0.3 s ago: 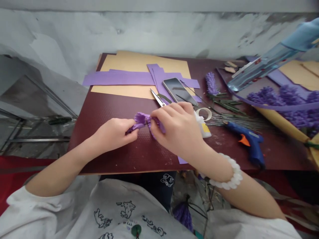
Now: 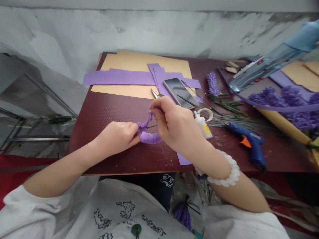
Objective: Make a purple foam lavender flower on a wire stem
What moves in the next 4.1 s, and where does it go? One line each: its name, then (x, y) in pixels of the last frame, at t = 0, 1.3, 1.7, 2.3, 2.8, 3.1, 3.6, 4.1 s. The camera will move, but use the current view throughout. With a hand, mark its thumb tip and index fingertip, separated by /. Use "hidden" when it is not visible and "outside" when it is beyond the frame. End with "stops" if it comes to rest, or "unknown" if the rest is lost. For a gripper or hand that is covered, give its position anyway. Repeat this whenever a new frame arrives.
purple foam lavender flower on wire stem: (141, 127) (142, 123) (140, 93) (141, 117) (173, 143) (168, 148) (161, 162) (163, 157)
left hand: (139, 133)/(131, 136) (145, 114)/(142, 118) (143, 104)/(151, 51) (139, 142)/(142, 150) (159, 174)/(158, 176) (160, 181)/(150, 189) (146, 199)/(150, 206) (153, 187)/(153, 189)
right hand: (156, 110)/(150, 113) (143, 129)/(152, 129) (145, 116)/(156, 124) (140, 158)/(145, 164) (142, 149)/(167, 166) (149, 155)/(157, 163) (138, 172)/(156, 181) (147, 167)/(147, 171)

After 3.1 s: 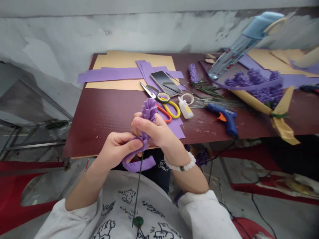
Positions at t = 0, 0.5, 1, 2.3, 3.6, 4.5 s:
purple foam lavender flower on wire stem: (148, 116) (144, 128) (147, 126) (138, 133) (140, 134) (133, 133)
left hand: (144, 140)/(139, 153) (136, 159)/(139, 161) (140, 149)/(143, 156) (138, 153)/(137, 159) (141, 155)/(141, 160) (138, 160)/(127, 161)
right hand: (132, 119)/(142, 131) (126, 133)/(142, 142) (132, 129)/(136, 139) (132, 145)/(137, 140) (142, 138)/(133, 142) (132, 143)/(132, 145)

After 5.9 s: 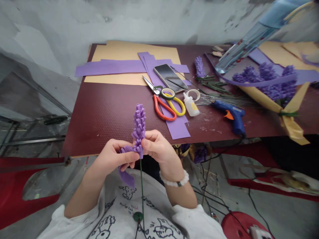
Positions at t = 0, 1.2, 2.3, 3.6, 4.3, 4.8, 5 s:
purple foam lavender flower on wire stem: (140, 130) (124, 121) (140, 121) (141, 127) (138, 128) (136, 127) (133, 126)
left hand: (142, 156)/(136, 162) (128, 142)/(125, 150) (137, 147)/(133, 166) (145, 157)/(140, 168) (142, 157)/(137, 165) (143, 158)/(139, 157) (141, 155)/(137, 158)
right hand: (141, 143)/(136, 149) (185, 161)/(140, 136) (142, 134)/(131, 135) (145, 141)/(133, 147) (139, 144)/(134, 143) (139, 139)/(133, 145) (138, 139)/(131, 147)

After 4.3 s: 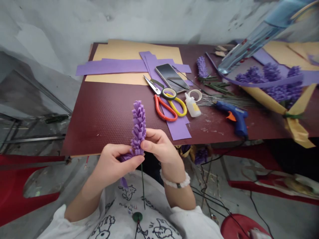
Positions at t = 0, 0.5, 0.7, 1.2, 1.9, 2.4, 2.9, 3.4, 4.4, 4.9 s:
purple foam lavender flower on wire stem: (139, 128) (136, 127) (133, 126) (137, 128) (140, 126) (138, 125) (142, 124) (143, 127) (134, 123) (137, 122)
left hand: (142, 157)/(136, 165) (143, 158)/(138, 158) (141, 155)/(137, 158) (143, 158)/(137, 156) (143, 159)/(139, 162) (141, 157)/(136, 159) (138, 148)/(137, 151) (143, 160)/(135, 165) (137, 152)/(135, 157) (138, 153)/(137, 155)
right hand: (139, 145)/(134, 143) (138, 140)/(132, 145) (138, 139)/(131, 147) (136, 145)/(134, 140) (140, 142)/(129, 144) (152, 132)/(149, 133) (134, 140)/(137, 140) (142, 141)/(134, 142) (134, 134)/(127, 136) (135, 140)/(134, 141)

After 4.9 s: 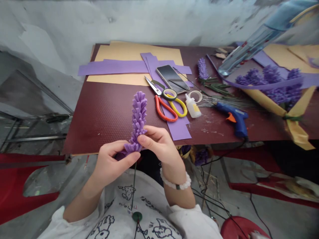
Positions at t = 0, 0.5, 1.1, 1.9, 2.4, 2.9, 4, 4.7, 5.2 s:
purple foam lavender flower on wire stem: (138, 121) (141, 120) (140, 118) (146, 123) (145, 125) (147, 125) (146, 123) (151, 121) (157, 119)
left hand: (138, 152)/(137, 154) (142, 155)/(134, 145) (136, 147)/(130, 155) (133, 154)/(131, 155) (137, 160)/(132, 160) (140, 161)/(138, 164) (139, 158)/(133, 161) (138, 155)/(129, 139) (138, 155)/(139, 156)
right hand: (136, 139)/(134, 140) (140, 137)/(134, 141) (141, 147)/(130, 131) (140, 138)/(133, 141) (137, 142)/(136, 144) (143, 145)/(135, 146) (143, 142)/(133, 140) (140, 141)/(139, 140) (148, 142)/(140, 140)

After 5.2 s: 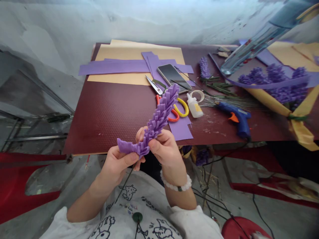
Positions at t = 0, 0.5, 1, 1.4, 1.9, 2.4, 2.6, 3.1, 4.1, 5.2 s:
purple foam lavender flower on wire stem: (159, 119) (155, 116) (144, 116) (145, 115) (155, 114) (159, 119) (157, 117) (155, 116) (152, 110) (156, 115)
left hand: (140, 155)/(141, 156) (138, 152)/(140, 153) (132, 144)/(134, 148) (133, 143)/(134, 142) (136, 149)/(140, 149) (134, 149)/(137, 157) (136, 149)/(134, 155) (137, 150)/(139, 157) (141, 146)/(141, 157) (142, 149)/(141, 154)
right hand: (150, 143)/(141, 140) (160, 135)/(148, 116) (136, 147)/(132, 144) (160, 137)/(156, 146) (139, 136)/(145, 140) (147, 137)/(140, 136) (148, 139)/(140, 131) (141, 139)/(142, 140) (143, 135)/(141, 134) (143, 138)/(143, 131)

